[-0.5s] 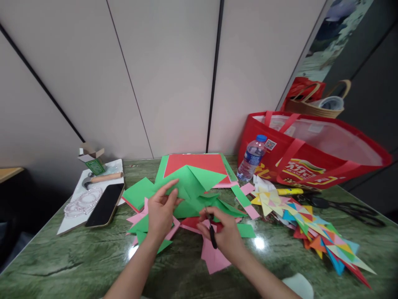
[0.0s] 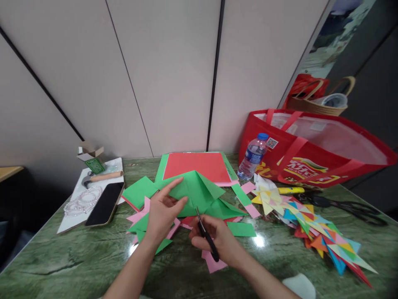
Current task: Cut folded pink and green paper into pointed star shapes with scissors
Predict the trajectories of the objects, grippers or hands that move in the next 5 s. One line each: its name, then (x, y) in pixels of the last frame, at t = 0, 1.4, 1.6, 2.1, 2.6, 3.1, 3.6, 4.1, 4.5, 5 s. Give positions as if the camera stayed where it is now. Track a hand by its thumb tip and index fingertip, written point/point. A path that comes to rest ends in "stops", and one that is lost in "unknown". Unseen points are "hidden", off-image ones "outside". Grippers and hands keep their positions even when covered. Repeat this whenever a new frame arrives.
small black-handled scissors: (206, 233) (224, 220) (225, 225) (214, 225) (208, 237) (209, 237) (208, 237) (208, 235) (208, 234) (207, 231)
folded green paper: (192, 192) (201, 190) (208, 193) (185, 183) (196, 190) stops
left hand: (188, 197)/(182, 179) (203, 208)/(197, 188) (209, 212)/(206, 193) (187, 197)/(179, 179) (195, 204)/(193, 187) stops
right hand: (190, 244)/(193, 232) (206, 216)/(216, 210) (207, 215)/(214, 203) (197, 224)/(202, 217) (193, 250)/(191, 232) (193, 252)/(192, 230) (192, 252)/(192, 230) (191, 243)/(192, 230) (192, 242)/(194, 233) (192, 239)/(194, 234)

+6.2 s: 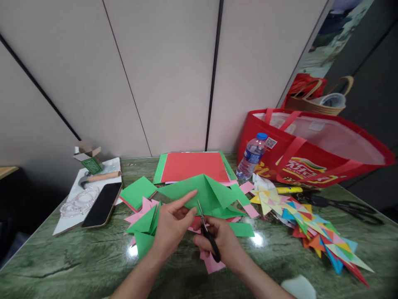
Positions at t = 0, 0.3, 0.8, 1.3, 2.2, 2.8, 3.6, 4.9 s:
small black-handled scissors: (207, 232) (208, 231) (207, 233) (208, 234) (209, 234) (210, 233) (205, 234) (211, 243)
folded green paper: (200, 194) (200, 193) (197, 195) (201, 199) (202, 202) (204, 203) (196, 199) (194, 210)
left hand: (199, 209)/(196, 191) (197, 207)/(193, 187) (191, 203)/(190, 189) (195, 208)/(195, 192) (197, 210)/(196, 194) (198, 212)/(198, 194) (184, 198)/(187, 188) (191, 207)/(195, 193)
right hand: (190, 239)/(195, 232) (191, 238)/(196, 234) (190, 242)/(193, 232) (190, 242)/(200, 236) (189, 241)/(200, 235) (189, 238)/(199, 238) (189, 249)/(193, 233) (193, 250)/(192, 210)

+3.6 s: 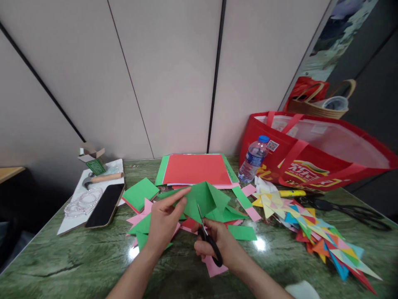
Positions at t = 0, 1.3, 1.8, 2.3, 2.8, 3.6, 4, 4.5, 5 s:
small black-handled scissors: (207, 236) (213, 244) (213, 240) (217, 244) (218, 245) (217, 242) (213, 229) (231, 210) (223, 212)
folded green paper: (198, 200) (200, 211) (202, 211) (205, 212) (205, 212) (204, 213) (201, 215) (169, 225) (175, 232)
green paper piece: hidden hidden hidden hidden hidden hidden hidden (188, 263) (186, 276)
left hand: (186, 200)/(189, 190) (193, 208)/(197, 194) (196, 210)/(199, 198) (201, 214)/(206, 200) (202, 214)/(207, 200) (202, 214)/(206, 200) (198, 215)/(206, 200) (161, 215)/(169, 208) (198, 263)/(203, 242)
right hand: (192, 250)/(195, 235) (195, 251)/(194, 211) (193, 250)/(196, 215) (194, 242)/(194, 221) (191, 241)/(200, 230) (194, 234)/(201, 231) (195, 231)/(204, 232) (219, 202)/(222, 201) (213, 205)/(216, 202)

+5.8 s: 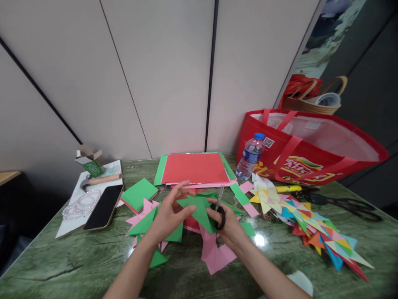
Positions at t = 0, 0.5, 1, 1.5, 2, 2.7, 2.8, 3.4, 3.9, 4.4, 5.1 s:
small black-handled scissors: (220, 212) (225, 208) (216, 219) (205, 234) (206, 234) (206, 234) (206, 234) (206, 235) (207, 234) (207, 233) (206, 231)
green paper piece: (199, 209) (202, 202) (191, 193) (185, 191) (190, 191) stops
left hand: (195, 205)/(189, 182) (199, 206)/(204, 197) (195, 202)/(191, 187) (188, 198)/(182, 184) (192, 203)/(189, 187) stops
right hand: (207, 208)/(207, 200) (208, 207)/(215, 198) (199, 216)/(208, 204) (189, 250)/(190, 230) (192, 247)/(190, 228) (191, 248)/(189, 228) (191, 248)/(189, 228) (190, 249)/(192, 229) (190, 246)/(193, 230) (190, 241)/(195, 232) (190, 237)/(194, 235)

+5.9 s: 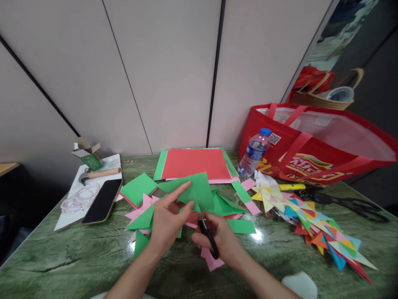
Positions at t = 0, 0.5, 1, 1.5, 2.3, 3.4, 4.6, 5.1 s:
small black-handled scissors: (206, 230) (208, 232) (208, 231) (208, 231) (208, 231) (210, 233) (210, 238) (205, 232)
green paper piece: (193, 190) (196, 193) (196, 193) (196, 194) (196, 193) (198, 198) (181, 190) (185, 194)
left hand: (192, 202)/(189, 184) (196, 205)/(191, 186) (197, 205)/(192, 185) (197, 207)/(192, 186) (198, 207)/(192, 186) (197, 205)/(200, 195) (180, 196)/(182, 186) (185, 201)/(185, 189)
right hand: (189, 241)/(195, 229) (189, 242)/(198, 231) (190, 236)/(200, 232) (189, 237)/(199, 230) (190, 236)/(204, 232) (190, 238)/(198, 230) (201, 260)/(198, 234) (195, 246)/(188, 210)

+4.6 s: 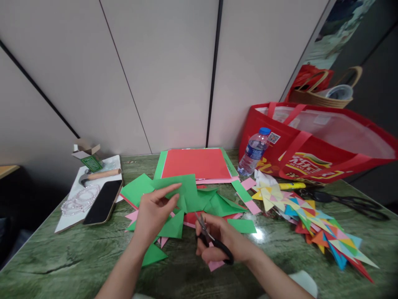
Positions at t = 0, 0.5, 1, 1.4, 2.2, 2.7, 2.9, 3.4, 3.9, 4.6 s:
small black-handled scissors: (210, 238) (205, 232) (206, 232) (208, 233) (213, 235) stops
green paper piece: (180, 190) (185, 195) (187, 194) (191, 195) (197, 198) (197, 199) (197, 199) (201, 201) stops
left hand: (180, 196)/(181, 186) (185, 201)/(185, 189) (187, 201)/(187, 188) (192, 204)/(192, 192) (200, 208)/(199, 194) (200, 207)/(199, 193) (201, 208)/(199, 194) (203, 212)/(205, 198) stops
right hand: (201, 260)/(198, 234) (195, 247)/(188, 210) (194, 243)/(189, 210) (193, 244)/(192, 227) (193, 238)/(198, 227) (192, 232)/(198, 229) (192, 232)/(198, 229) (192, 233)/(199, 224) (192, 230)/(199, 225) (192, 232)/(205, 227)

